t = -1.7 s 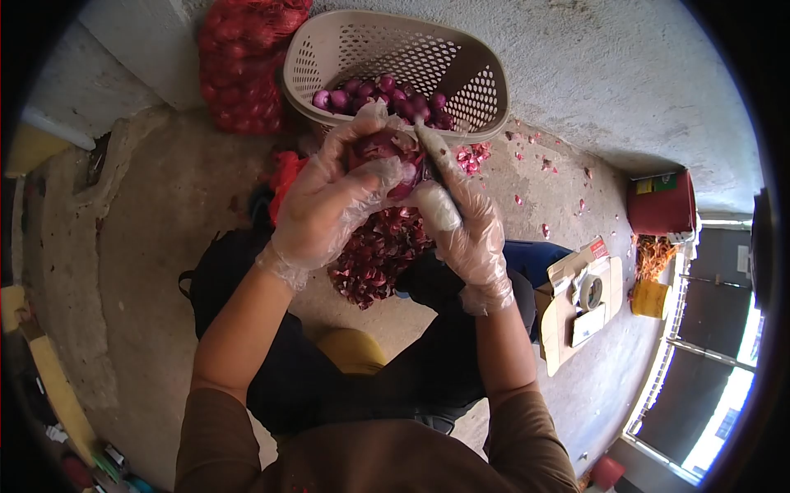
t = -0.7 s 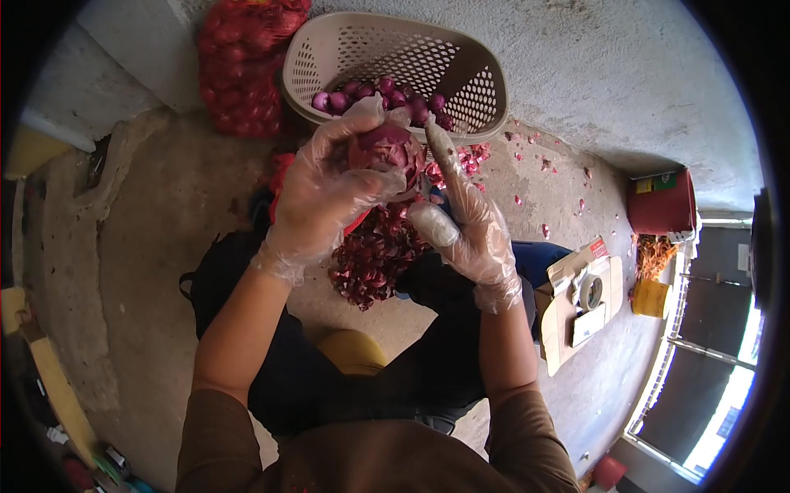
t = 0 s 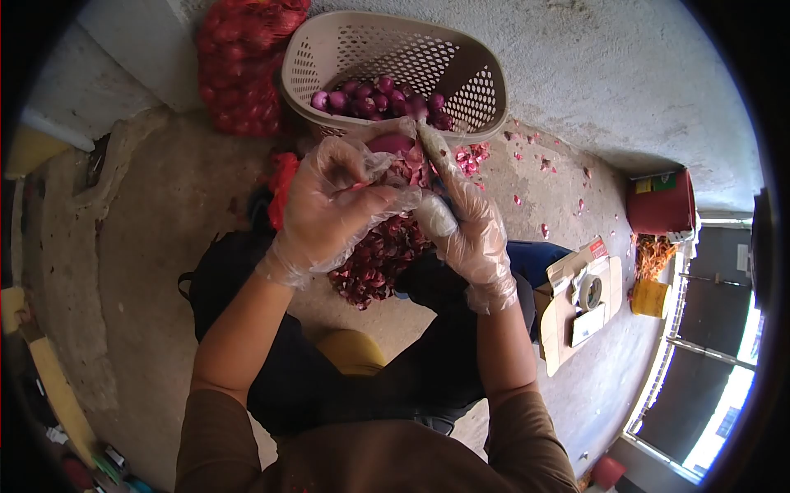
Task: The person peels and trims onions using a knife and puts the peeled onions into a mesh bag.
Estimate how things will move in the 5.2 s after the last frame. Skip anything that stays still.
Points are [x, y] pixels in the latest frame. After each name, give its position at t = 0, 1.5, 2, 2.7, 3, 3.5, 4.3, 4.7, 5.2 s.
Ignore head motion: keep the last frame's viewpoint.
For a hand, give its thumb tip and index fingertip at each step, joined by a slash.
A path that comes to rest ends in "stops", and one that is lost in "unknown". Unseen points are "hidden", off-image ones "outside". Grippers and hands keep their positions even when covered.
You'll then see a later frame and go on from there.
large red onion: [390, 163] [386, 164] [387, 167] [384, 165] [384, 167] [379, 166] [384, 165] [386, 168] [376, 170]
small knife with blue handle: [437, 187] [431, 184] [428, 193] [427, 187] [428, 180] [436, 193] [425, 203] [430, 194] [422, 204]
left hand: [395, 197]/[362, 175] [382, 201]/[367, 137] [389, 205]/[374, 142] [386, 207]/[372, 149] [396, 210]/[369, 155] [392, 198]/[376, 127] [343, 141]/[395, 134] [347, 142]/[394, 137] [333, 135]/[386, 133]
right hand: [415, 204]/[429, 135] [414, 204]/[426, 135] [420, 208]/[439, 129] [420, 203]/[428, 138] [423, 200]/[424, 141] [427, 206]/[431, 141] [412, 215]/[428, 137] [415, 212]/[434, 133] [411, 222]/[428, 138]

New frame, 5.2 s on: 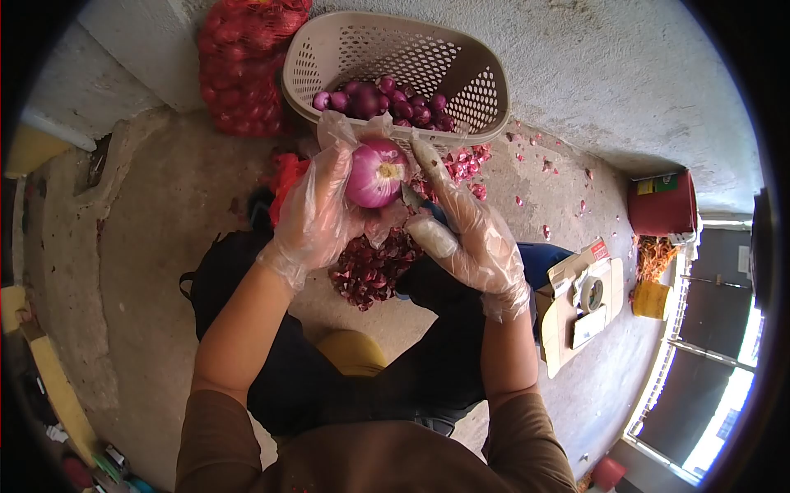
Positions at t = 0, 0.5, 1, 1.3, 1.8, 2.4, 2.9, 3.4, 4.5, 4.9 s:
small knife with blue handle: [423, 207] [419, 207] [420, 208] [423, 197] [428, 205] [431, 187] [428, 197] [427, 198] [427, 193] [454, 195]
left hand: [334, 137]/[387, 135] [336, 138]/[387, 133] [338, 140]/[394, 157] [335, 133]/[393, 151] [331, 135]/[384, 142] [335, 139]/[403, 144] [329, 140]/[390, 135] [327, 130]/[395, 137] [381, 203]/[388, 139] [354, 164]/[394, 148]
right hand: [412, 225]/[429, 140] [404, 229]/[422, 136] [410, 227]/[416, 147] [417, 214]/[417, 147] [413, 224]/[421, 146] [420, 213]/[422, 150] [417, 225]/[421, 154] [415, 221]/[414, 154] [422, 216]/[416, 155] [434, 212]/[442, 144]

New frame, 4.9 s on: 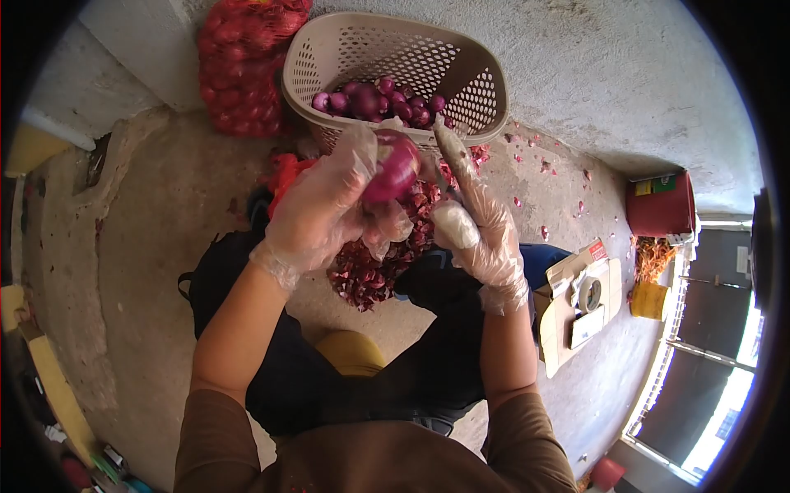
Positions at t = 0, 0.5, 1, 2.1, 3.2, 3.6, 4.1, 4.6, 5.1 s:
large red onion: [386, 166] [390, 174] [389, 179] [387, 177] [391, 182] [390, 190] [385, 189] [374, 182] [382, 186]
small knife with blue handle: [453, 195] [433, 204] [431, 200] [433, 208] [452, 195] [436, 213] [434, 204] [458, 198] [427, 216]
left hand: [354, 164]/[393, 148] [346, 159]/[403, 151] [355, 161]/[400, 150] [334, 143]/[403, 140] [353, 140]/[405, 159] [373, 170]/[397, 150] [367, 175]/[391, 151] [343, 149]/[388, 152] [348, 136]/[405, 169]
right hand: [432, 212]/[441, 145] [417, 226]/[431, 146] [416, 222]/[418, 155] [416, 230]/[430, 142] [438, 208]/[447, 133] [428, 235]/[423, 157] [423, 225]/[417, 164] [444, 211]/[452, 133] [406, 235]/[426, 149]

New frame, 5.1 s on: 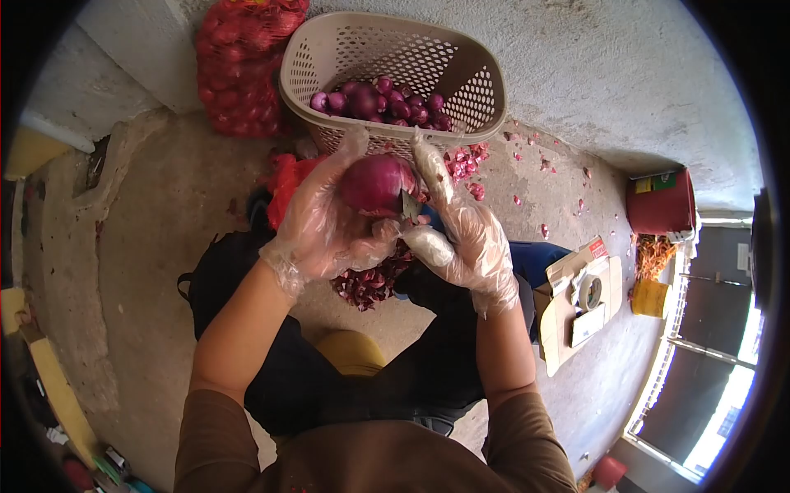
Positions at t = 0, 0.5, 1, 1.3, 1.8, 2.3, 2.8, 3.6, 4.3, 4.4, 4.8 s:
small knife with blue handle: [423, 214] [432, 198] [450, 197] [434, 211] [427, 202] [439, 195] [426, 217] [423, 221] [409, 202] [406, 199] [411, 191]
left hand: [343, 135]/[401, 168] [351, 143]/[396, 177] [335, 151]/[378, 145] [348, 152]/[386, 148] [372, 170]/[394, 151] [382, 188]/[401, 155] [389, 191]/[398, 160] [381, 194]/[394, 162] [383, 189]/[382, 157] [383, 186]/[382, 156] [378, 186]/[385, 151]
right hand: [403, 234]/[422, 147] [420, 220]/[421, 151] [434, 209]/[458, 125] [415, 233]/[430, 144] [419, 228]/[412, 162] [424, 225]/[425, 162] [414, 236]/[416, 156] [407, 241]/[410, 156] [406, 224]/[401, 155] [403, 220]/[397, 161] [407, 210]/[394, 167]

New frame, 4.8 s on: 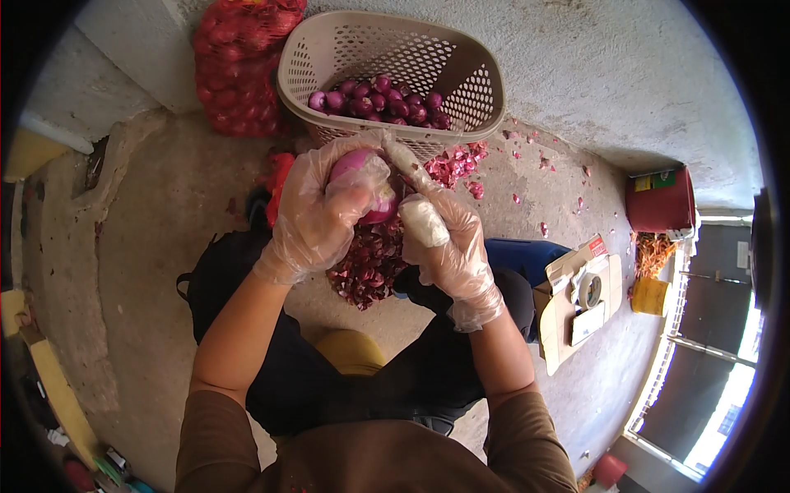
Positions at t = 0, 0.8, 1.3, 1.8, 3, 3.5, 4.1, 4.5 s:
large red onion: [364, 186] [370, 191] [373, 202] [352, 175] [373, 187] [367, 187] [375, 188] [376, 190]
small knife with blue handle: [409, 190] [425, 185] [441, 174] [476, 168] [425, 191] [422, 211] [424, 215] [435, 201]
left hand: [376, 185]/[383, 149] [364, 188]/[393, 145] [349, 179]/[393, 158] [310, 149]/[356, 135] [343, 167]/[374, 148] [330, 130]/[389, 155] [348, 131]/[404, 179] [344, 136]/[400, 181]
right hand: [405, 209]/[392, 165] [428, 207]/[406, 153] [438, 201]/[423, 138] [467, 192]/[466, 125] [418, 215]/[414, 150] [401, 244]/[407, 157] [405, 240]/[409, 159] [412, 220]/[422, 142]

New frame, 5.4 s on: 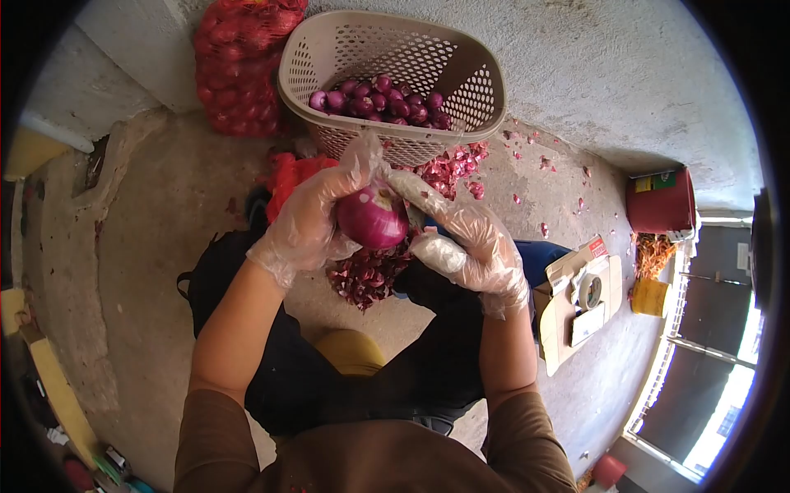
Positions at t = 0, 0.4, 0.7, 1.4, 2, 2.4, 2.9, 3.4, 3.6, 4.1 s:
large red onion: [373, 214] [375, 214] [386, 222] [393, 221] [387, 214] [382, 207] [375, 176] [375, 155] [381, 149] [371, 144]
small knife with blue handle: [426, 226] [453, 206] [463, 200] [460, 177] [463, 175] [481, 169] [453, 172] [438, 184] stops
left hand: [354, 167]/[376, 149] [358, 171]/[383, 165] [390, 179]/[416, 196] [407, 215]/[416, 195] [395, 199]/[411, 183] [364, 185]/[390, 174] [350, 141]/[385, 148] [357, 142]/[373, 128] [362, 132]/[370, 117] [353, 125]/[368, 123]
right hand: [409, 249]/[399, 174] [417, 231]/[423, 149] [414, 236]/[431, 140] [416, 207]/[436, 145] [423, 194]/[439, 148] [441, 184]/[454, 146] [430, 191]/[447, 164] [428, 190]/[438, 161] [426, 188]/[440, 160] [421, 193]/[433, 161]

